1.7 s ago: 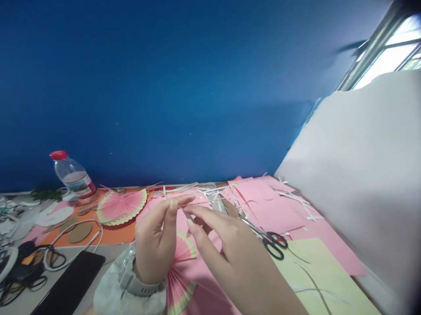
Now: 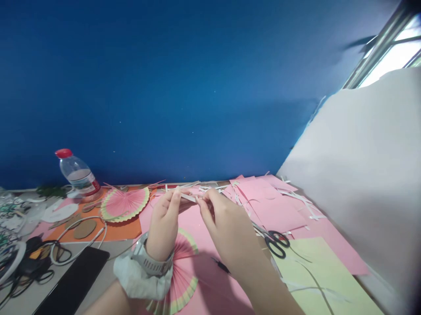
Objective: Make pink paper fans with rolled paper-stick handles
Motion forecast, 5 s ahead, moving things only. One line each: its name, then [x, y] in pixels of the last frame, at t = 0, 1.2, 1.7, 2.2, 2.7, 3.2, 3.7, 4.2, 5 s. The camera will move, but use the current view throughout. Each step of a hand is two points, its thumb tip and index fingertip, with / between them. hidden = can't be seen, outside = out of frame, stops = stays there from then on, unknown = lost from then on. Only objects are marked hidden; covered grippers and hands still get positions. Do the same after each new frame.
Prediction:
narrow pink paper strip: [191, 199] [194, 199] [194, 198] [201, 203] [189, 211] [190, 209] [191, 212] [190, 211] [187, 208]
white tape backing strip: [188, 198] [190, 198] [190, 197] [193, 201] [177, 206] [180, 205] [184, 208] [184, 208] [173, 198]
left hand: [181, 188]/[191, 192] [174, 186]/[185, 190] [175, 187]/[187, 191] [165, 184]/[177, 189] [155, 185]/[178, 182] [174, 190]/[179, 185] [182, 195]/[184, 186] [180, 193]/[183, 185] [185, 195]/[188, 199]
right hand: [204, 198]/[205, 209] [213, 197]/[211, 205] [212, 197]/[214, 208] [222, 192]/[220, 200] [204, 211]/[211, 230] [203, 212]/[212, 232] [202, 213]/[208, 233] [199, 212]/[201, 232] [190, 216]/[187, 219]

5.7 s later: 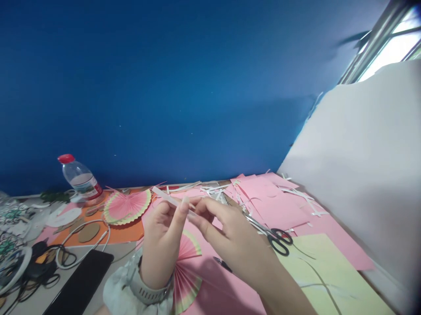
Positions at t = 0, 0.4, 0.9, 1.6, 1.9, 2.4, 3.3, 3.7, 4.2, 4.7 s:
narrow pink paper strip: [191, 211] [190, 210] [186, 200] [189, 207] [189, 208] [181, 213] [185, 222] [178, 221] [182, 224] [192, 227]
white tape backing strip: [176, 202] [176, 204] hidden hidden hidden hidden hidden hidden [175, 226] [192, 227]
left hand: [187, 199]/[191, 206] [188, 200]/[194, 198] [176, 194]/[179, 196] [182, 200]/[187, 214] [183, 200]/[189, 212] [167, 193]/[176, 204] [185, 215]/[182, 235] [152, 199]/[170, 217] [99, 207]/[147, 226] [179, 224]/[181, 235]
right hand: [195, 210]/[191, 223] [200, 207]/[202, 230] [202, 211]/[194, 207] [198, 205]/[202, 230] [196, 205]/[203, 233] [189, 219]/[198, 240] [188, 225]/[202, 244] [192, 226]/[205, 245] [221, 214]/[207, 217] [203, 229]/[198, 224]

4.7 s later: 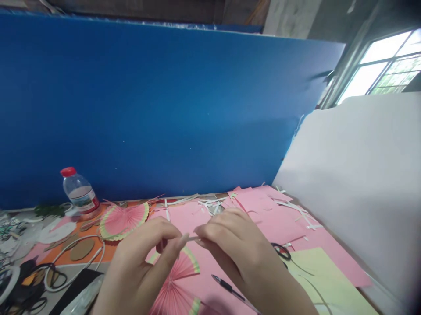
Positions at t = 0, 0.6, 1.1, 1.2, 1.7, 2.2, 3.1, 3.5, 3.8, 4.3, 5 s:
narrow pink paper strip: [192, 239] [194, 242] [192, 246] [192, 247] [193, 245] [193, 246] [196, 251] [195, 250] [195, 251] [202, 260] [207, 263]
white tape backing strip: [192, 239] hidden hidden hidden hidden hidden hidden hidden hidden [202, 260] [207, 263]
left hand: [181, 235]/[182, 246] [188, 246]/[197, 263] [191, 251]/[207, 268] [190, 251]/[205, 269] [192, 252]/[207, 269] [193, 251]/[209, 271] [196, 256]/[212, 270] [196, 253]/[214, 267] [196, 254]/[215, 265] [193, 248]/[209, 247] [202, 255]/[213, 261]
right hand: [202, 240]/[198, 236] [209, 251]/[197, 239] [207, 255]/[194, 244] [208, 255]/[195, 246] [208, 252]/[194, 244] [210, 253]/[195, 248] [212, 254]/[200, 258] [212, 252]/[195, 253] [215, 254]/[198, 254] [202, 244]/[191, 238] [205, 235]/[207, 242]

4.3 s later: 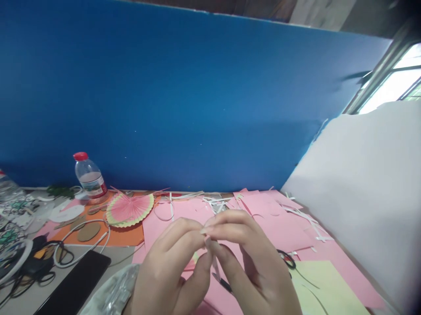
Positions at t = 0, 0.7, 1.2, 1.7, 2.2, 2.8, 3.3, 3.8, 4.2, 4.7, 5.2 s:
narrow pink paper strip: [214, 261] [221, 265] [204, 263] [213, 263] [212, 261] [214, 269] [210, 261] [216, 268] [214, 256] [208, 249] [227, 270]
white tape backing strip: [214, 261] [221, 265] [204, 263] [213, 263] [212, 261] [214, 269] [210, 261] [216, 268] [214, 254] [218, 240] [244, 233]
left hand: [204, 247]/[221, 249] [213, 255]/[225, 264] [202, 244]/[213, 252] [202, 241]/[221, 231] [203, 243]/[221, 234] [203, 247]/[217, 243] [202, 245]/[216, 236] [210, 249]/[222, 233] [206, 238]/[215, 222] [205, 251]/[221, 234] [231, 261]/[233, 281]
right hand: [215, 244]/[206, 237] [221, 236]/[224, 244] [222, 246]/[215, 239] [224, 244]/[213, 237] [225, 248]/[212, 237] [224, 252]/[216, 242] [224, 244]/[214, 238] [226, 244]/[214, 239] [225, 240]/[220, 229] [220, 245]/[222, 240] [245, 235]/[251, 239]

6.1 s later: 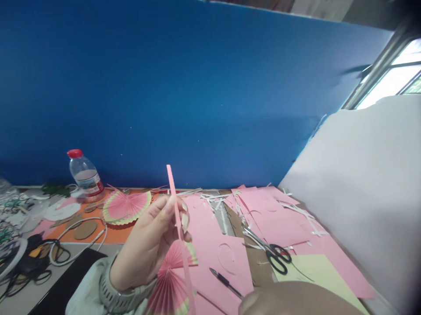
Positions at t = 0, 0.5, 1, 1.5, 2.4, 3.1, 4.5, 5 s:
narrow pink paper strip: [181, 234] [195, 242] [222, 263] [234, 242] [219, 234] [199, 253] [193, 230] [195, 231]
left hand: [181, 198]/[186, 210] [198, 221]/[207, 243] [219, 246]/[232, 275] [224, 245]/[223, 270] [214, 235]/[208, 270] [173, 215]/[186, 215] [143, 211]/[150, 190] [154, 199]/[166, 201]

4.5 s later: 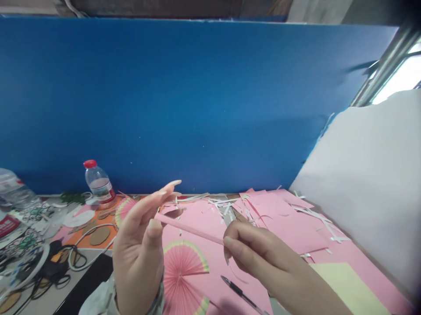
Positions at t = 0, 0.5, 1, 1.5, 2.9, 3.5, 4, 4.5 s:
narrow pink paper strip: [203, 234] [204, 236] [217, 234] [214, 235] [209, 230] [206, 229] [208, 234] [205, 230]
left hand: [156, 217]/[162, 197] [165, 205]/[176, 207] [198, 220]/[209, 222] [197, 222]/[206, 224] [189, 214]/[198, 218] [184, 210]/[191, 216] [182, 207]/[191, 212] [164, 197]/[177, 190]
right hand: [224, 237]/[235, 266] [209, 236]/[219, 255] [209, 233]/[204, 224] [210, 235]/[206, 242] [216, 226]/[210, 235] [214, 232]/[208, 235] [215, 237]/[205, 239] [220, 242]/[201, 223]

